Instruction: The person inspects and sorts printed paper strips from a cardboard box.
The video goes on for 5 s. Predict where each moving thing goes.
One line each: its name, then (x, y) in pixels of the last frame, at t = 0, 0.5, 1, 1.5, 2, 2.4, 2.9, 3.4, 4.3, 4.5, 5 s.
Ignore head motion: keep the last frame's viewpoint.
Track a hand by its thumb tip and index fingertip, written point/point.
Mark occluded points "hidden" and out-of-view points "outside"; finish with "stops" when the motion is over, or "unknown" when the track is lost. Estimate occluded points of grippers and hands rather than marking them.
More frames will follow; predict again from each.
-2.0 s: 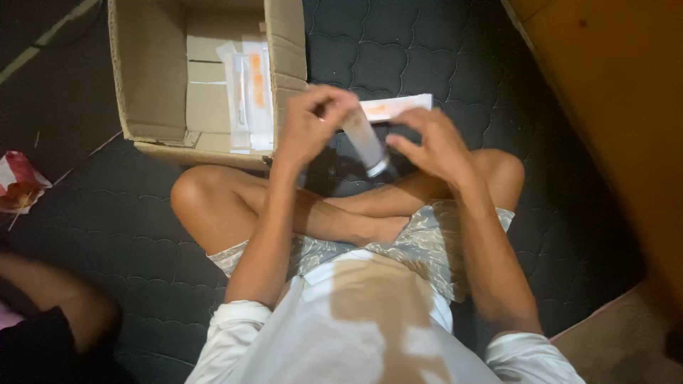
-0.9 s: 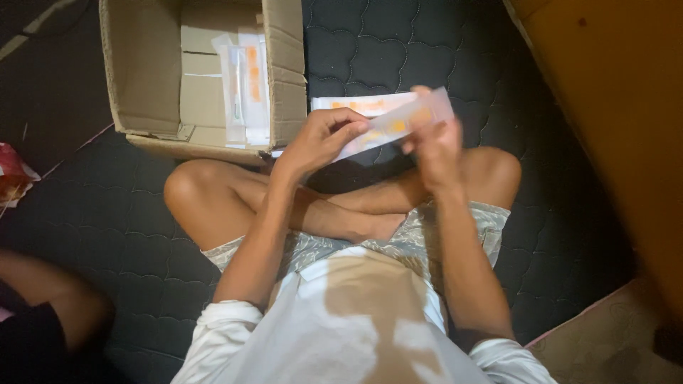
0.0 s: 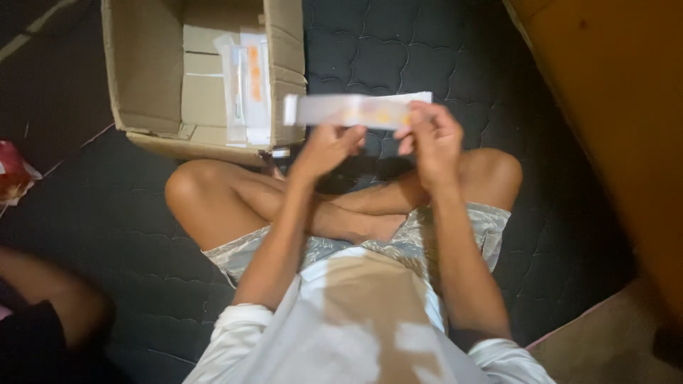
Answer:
translucent paper strip with orange print: (361, 111) (346, 122) (359, 138) (365, 135) (376, 101) (386, 73) (358, 142) (383, 114) (379, 105) (362, 108) (362, 108)
left hand: (365, 127)/(366, 127) (320, 87)/(341, 70) (395, 159)/(386, 145) (383, 145)/(375, 138) (316, 107)/(318, 98) (345, 109)/(356, 119) (372, 142)/(381, 116) (368, 137)/(370, 104) (355, 121)/(354, 88) (278, 37)/(281, 22) (279, 112)/(265, 98)
right hand: (416, 112)/(413, 104) (388, 150)/(391, 144) (411, 111)/(401, 105) (381, 120)/(376, 118) (437, 90)/(436, 82) (403, 105)/(439, 76) (379, 154)/(363, 156) (416, 113)/(423, 98) (402, 118)/(404, 78) (345, 88)/(347, 57) (297, 108)/(307, 72)

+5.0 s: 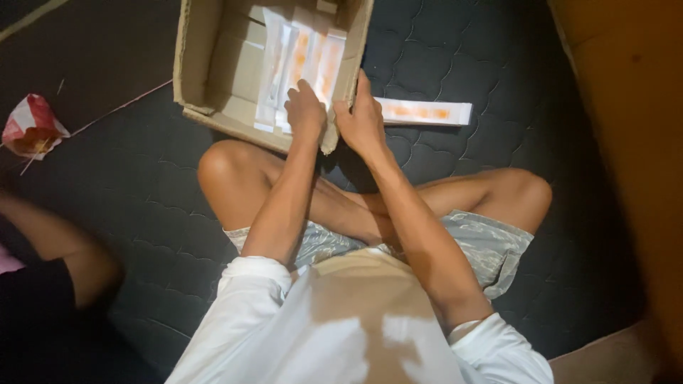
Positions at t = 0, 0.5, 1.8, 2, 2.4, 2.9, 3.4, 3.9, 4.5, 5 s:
translucent paper strip with orange print: (301, 55) (316, 67) (425, 120) (420, 122) (432, 127) (433, 121) (435, 107) (452, 117) (455, 106) (461, 113)
left hand: (316, 103)/(304, 88) (287, 79)/(288, 86) (424, 123)/(430, 112) (422, 125)/(426, 113) (448, 122)/(451, 119) (428, 118)/(427, 122) (384, 87)/(386, 88) (405, 97)/(410, 97) (438, 117)/(427, 127) (400, 98)/(390, 133)
right hand: (341, 102)/(356, 67) (336, 100)/(351, 61) (497, 104)/(469, 89) (459, 116)/(454, 109) (460, 121)/(461, 111) (489, 113)/(486, 105) (505, 108)/(504, 99) (412, 109)/(411, 88) (478, 104)/(475, 92) (484, 109)/(479, 98)

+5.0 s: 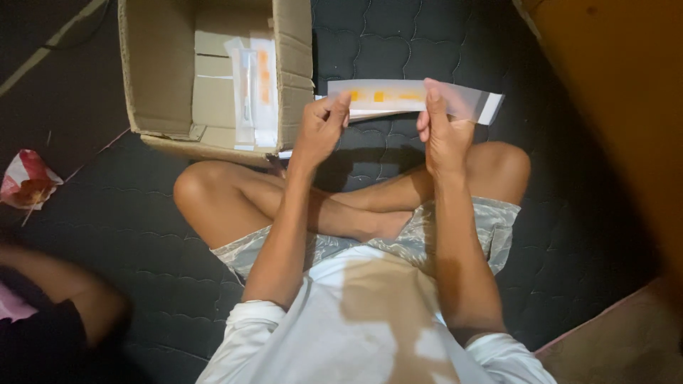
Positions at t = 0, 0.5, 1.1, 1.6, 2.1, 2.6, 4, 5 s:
translucent paper strip with orange print: (411, 98) (398, 96) (387, 117) (376, 129) (379, 137) (366, 128) (380, 125) (361, 111)
left hand: (345, 94)/(346, 129) (337, 73)/(344, 88) (394, 103)/(389, 89) (377, 92)/(382, 95) (368, 86)/(370, 116) (350, 62)/(345, 92) (341, 121)/(344, 122) (312, 103)/(317, 104)
right hand: (433, 90)/(429, 80) (429, 103)/(418, 96) (398, 104)/(400, 98) (396, 101)/(391, 110) (394, 89)/(389, 91) (372, 108)/(374, 129) (446, 101)/(440, 104) (408, 102)/(403, 89)

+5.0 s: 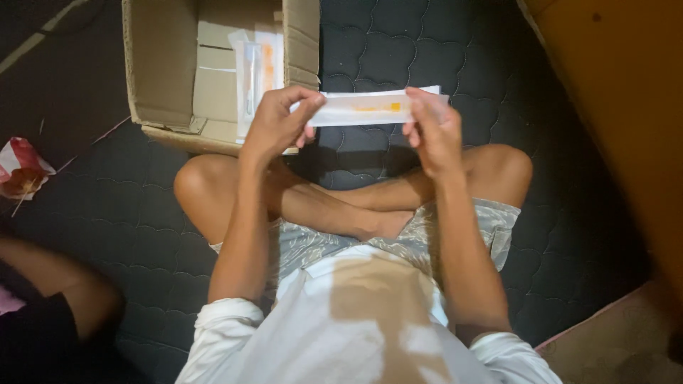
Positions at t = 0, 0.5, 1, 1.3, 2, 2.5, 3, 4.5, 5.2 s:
translucent paper strip with orange print: (368, 109) (361, 103) (380, 107) (376, 99) (381, 122) (382, 149) (354, 110) (381, 97) (382, 99)
left hand: (320, 99)/(325, 100) (397, 108)/(393, 136) (327, 94)/(346, 91) (325, 88)/(337, 74) (384, 111)/(386, 109) (384, 102)/(391, 103) (310, 64)/(323, 57) (318, 91)/(332, 84) (323, 96)/(335, 89)
right hand: (416, 102)/(410, 88) (419, 103)/(413, 95) (438, 105)/(436, 94) (413, 116)/(449, 74) (382, 124)/(377, 124) (378, 125)/(373, 138) (392, 134)/(387, 142) (430, 106)/(430, 107) (441, 94)/(440, 102)

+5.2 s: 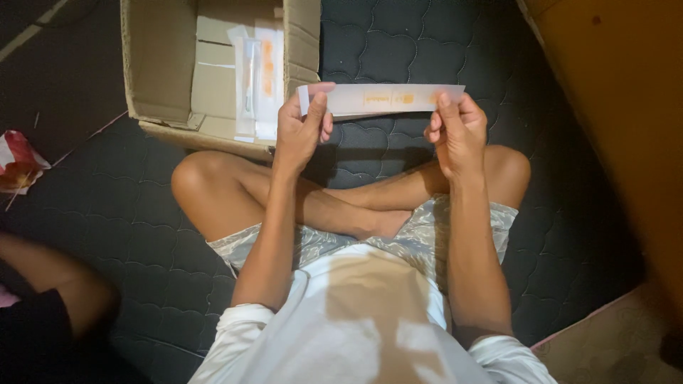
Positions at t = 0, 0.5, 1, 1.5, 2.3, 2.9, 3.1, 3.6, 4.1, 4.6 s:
translucent paper strip with orange print: (382, 98) (369, 91) (374, 112) (368, 119) (412, 111) (405, 126) (377, 119) (369, 120) (381, 94) (385, 92)
left hand: (323, 94)/(334, 87) (320, 85)/(321, 64) (369, 92)/(356, 44) (383, 93)/(389, 95) (365, 135)/(367, 136) (356, 142)/(358, 130) (356, 108)/(359, 129) (313, 113)/(313, 124) (324, 87)/(336, 84) (350, 86)/(351, 86)
right hand: (441, 93)/(440, 102) (419, 128)/(419, 119) (387, 106)/(383, 115) (391, 90)/(383, 106) (369, 112)/(359, 103) (446, 85)/(427, 76) (385, 124)/(367, 95) (415, 134)/(407, 100) (436, 92)/(428, 83) (424, 95)/(420, 79)

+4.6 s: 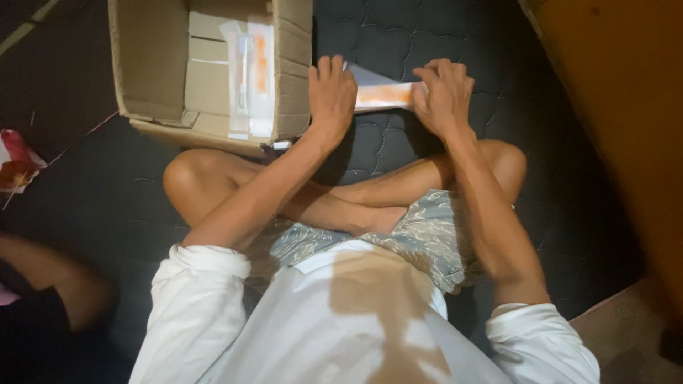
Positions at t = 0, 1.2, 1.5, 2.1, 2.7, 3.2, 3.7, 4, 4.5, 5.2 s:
translucent paper strip with orange print: (379, 85) (378, 100) (378, 101) (385, 107) (383, 106) (373, 106) stops
translucent paper strip with orange print: hidden hidden hidden hidden hidden hidden (269, 53) (271, 59) (282, 73) (378, 109)
left hand: (344, 79)/(345, 80) (338, 81)/(342, 88) (369, 129)/(361, 81) (354, 104)/(358, 88) (350, 102)/(356, 96) (255, 44)/(256, 39) (277, 100)/(264, 86) (282, 103)/(274, 97) (260, 82)/(260, 76) (348, 139)/(371, 130)
right hand: (418, 88)/(414, 72) (390, 122)/(398, 80) (407, 114)/(400, 85) (416, 130)/(413, 97) (409, 125)/(407, 95) (287, 87)/(301, 53) (299, 103)/(317, 66) (298, 103)/(317, 64) (293, 100)/(309, 59) (423, 92)/(433, 68)

